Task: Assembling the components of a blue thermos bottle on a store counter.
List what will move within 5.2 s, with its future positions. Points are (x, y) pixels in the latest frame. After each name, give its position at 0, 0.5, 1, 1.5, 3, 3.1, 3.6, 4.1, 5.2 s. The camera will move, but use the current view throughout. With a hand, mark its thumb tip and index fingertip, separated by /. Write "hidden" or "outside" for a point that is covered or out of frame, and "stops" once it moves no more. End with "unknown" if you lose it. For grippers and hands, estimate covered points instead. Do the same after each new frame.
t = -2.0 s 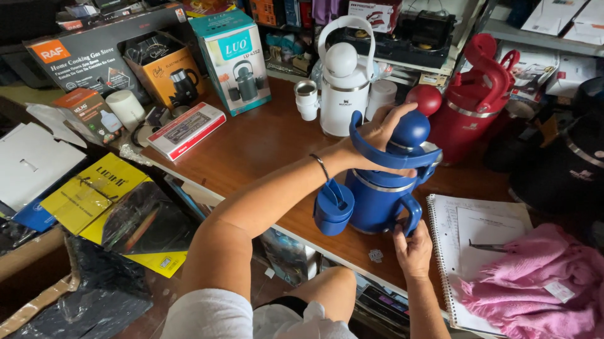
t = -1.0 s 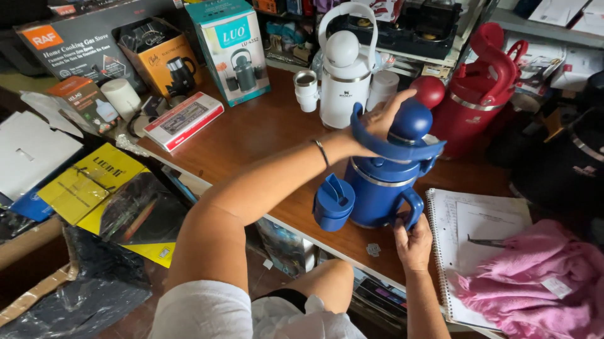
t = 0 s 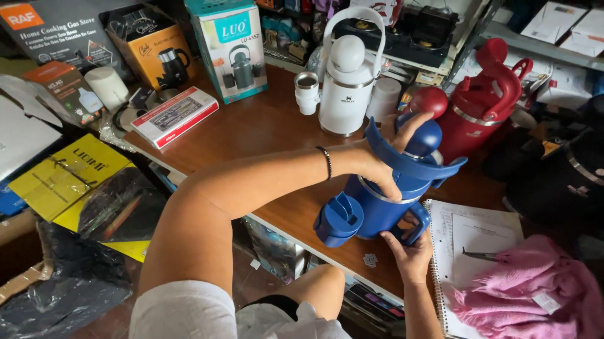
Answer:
blue thermos body with side cups: (380, 205) (381, 207) (381, 208) (372, 216) (349, 200) (348, 199) (355, 206) (358, 211) (364, 222)
blue domed thermos lid with carry handle: (410, 162) (410, 161) (407, 159) (392, 165) (373, 157) (372, 156) (379, 163) (376, 171) (387, 188)
left hand: (398, 195)/(435, 110) (404, 191)/(431, 107) (407, 198)/(419, 123) (399, 205)/(416, 168) (337, 144)/(341, 132) (341, 144)/(344, 131) (360, 165)/(361, 145) (374, 219)/(361, 174) (356, 230)/(363, 176)
right hand: (383, 233)/(401, 222) (384, 233)/(403, 225) (396, 227)/(407, 227) (397, 226)/(404, 224) (374, 212)/(405, 188) (372, 209)/(401, 184) (378, 208)/(400, 180) (383, 172)/(380, 176) (420, 188)/(422, 171)

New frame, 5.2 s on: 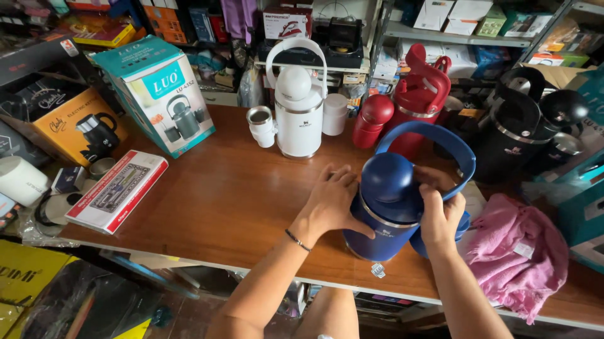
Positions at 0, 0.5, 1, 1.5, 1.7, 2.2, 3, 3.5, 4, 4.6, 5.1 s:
blue thermos body with side cups: (379, 229) (382, 230) (381, 229) (389, 229) (390, 228) (395, 230) (392, 231) stops
blue domed thermos lid with carry handle: (393, 191) (395, 192) (396, 191) (400, 191) (401, 191) (403, 191) (400, 194) (407, 184) (409, 191) (404, 195) (405, 195)
left hand: (373, 239)/(357, 185) (371, 241)/(356, 191) (347, 219)/(335, 162) (359, 215)/(342, 172) (406, 244)/(364, 185) (423, 237)/(359, 166) (416, 239)/(368, 170) stops
right hand: (423, 183)/(418, 167) (429, 185)/(421, 161) (426, 185)/(420, 162) (426, 182)/(419, 162) (430, 181)/(421, 161) (437, 182)/(426, 167) (434, 186)/(422, 169) (452, 176)/(433, 153) (451, 177)/(435, 161) (442, 176)/(423, 162) (439, 178)/(420, 165)

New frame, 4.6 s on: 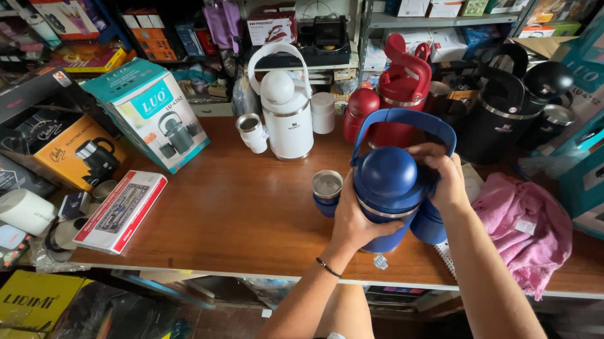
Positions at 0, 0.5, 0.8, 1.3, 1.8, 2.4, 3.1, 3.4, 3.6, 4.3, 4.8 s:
left hand: (402, 226)/(354, 166) (405, 225)/(354, 165) (404, 225)/(353, 166) (404, 225)/(350, 165) (403, 225)/(349, 165) (403, 224)/(353, 167) (408, 222)/(351, 168) stops
right hand: (425, 159)/(406, 147) (421, 161)/(402, 151) (419, 169)/(404, 155) (417, 166)/(403, 154) (414, 168)/(403, 159) (426, 205)/(412, 159) (423, 209)/(413, 174) (409, 208)/(420, 194) (403, 206)/(422, 194) (398, 202)/(414, 172) (406, 198)/(423, 168)

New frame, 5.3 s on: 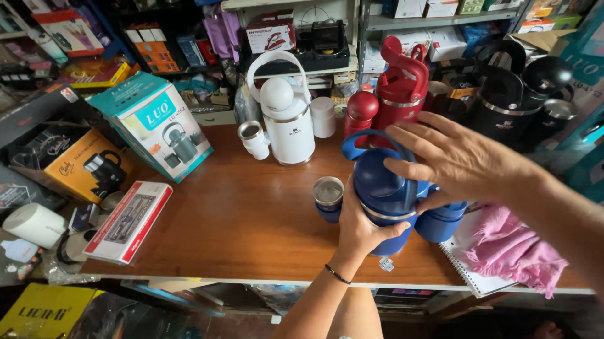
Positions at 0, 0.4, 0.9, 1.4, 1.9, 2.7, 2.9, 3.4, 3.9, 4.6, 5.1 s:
left hand: (406, 225)/(350, 174) (404, 229)/(345, 175) (408, 227)/(384, 192) (414, 224)/(359, 177) (415, 227)/(359, 177) (410, 227)/(362, 179) (413, 229)/(361, 175) (415, 229)/(356, 174) stops
right hand: (412, 218)/(386, 160) (410, 208)/(388, 162) (340, 219)/(353, 185) (347, 181)/(377, 162) (357, 185)/(367, 150) (355, 188)/(405, 127) (355, 179)/(399, 122) (355, 173)/(370, 133) (356, 175)/(368, 139) (361, 183)/(372, 134) (362, 183)/(382, 123)

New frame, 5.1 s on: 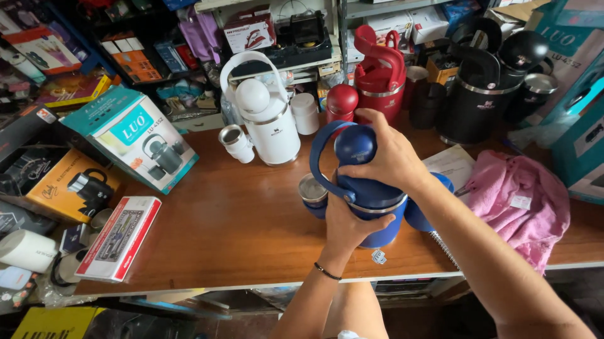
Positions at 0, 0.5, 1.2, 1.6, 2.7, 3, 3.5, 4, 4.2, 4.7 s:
left hand: (397, 217)/(338, 164) (394, 218)/(337, 167) (390, 219)/(347, 165) (374, 209)/(344, 170) (374, 211)/(323, 164) (382, 215)/(316, 167) (384, 211)/(313, 164) (391, 211)/(320, 165) (391, 207)/(329, 166) (396, 205)/(340, 166)
right hand: (339, 173)/(353, 112) (344, 169)/(357, 120) (350, 169)/(356, 111) (353, 172)/(357, 115) (345, 179)/(344, 127) (344, 179)/(346, 127) (342, 179)/(350, 127) (341, 179)/(354, 130) (342, 180)/(354, 132) (372, 182)/(378, 130)

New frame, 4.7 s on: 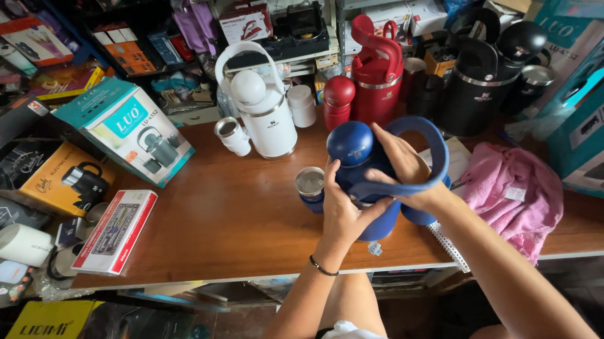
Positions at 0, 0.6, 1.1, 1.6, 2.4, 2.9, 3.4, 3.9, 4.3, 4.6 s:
blue domed thermos lid with carry handle: (362, 165) (365, 160) (366, 163) (366, 161) (368, 159) (366, 158) (367, 159) (370, 163) (375, 161) (370, 162)
left hand: (389, 199)/(333, 160) (387, 215)/(326, 168) (390, 216)/(322, 165) (388, 214)/(320, 164) (376, 205)/(315, 166) (375, 200)/(315, 165) (375, 204)/(321, 174) (371, 200)/(326, 159) (378, 167)/(360, 149) (341, 139)/(332, 124)
right hand: (365, 177)/(372, 123) (415, 187)/(448, 178) (407, 200)/(423, 172) (390, 202)/(418, 187) (350, 204)/(383, 210) (352, 217)/(382, 215) (363, 218)/(390, 213) (379, 182)/(395, 169) (409, 170)/(426, 141) (393, 203)/(404, 166)

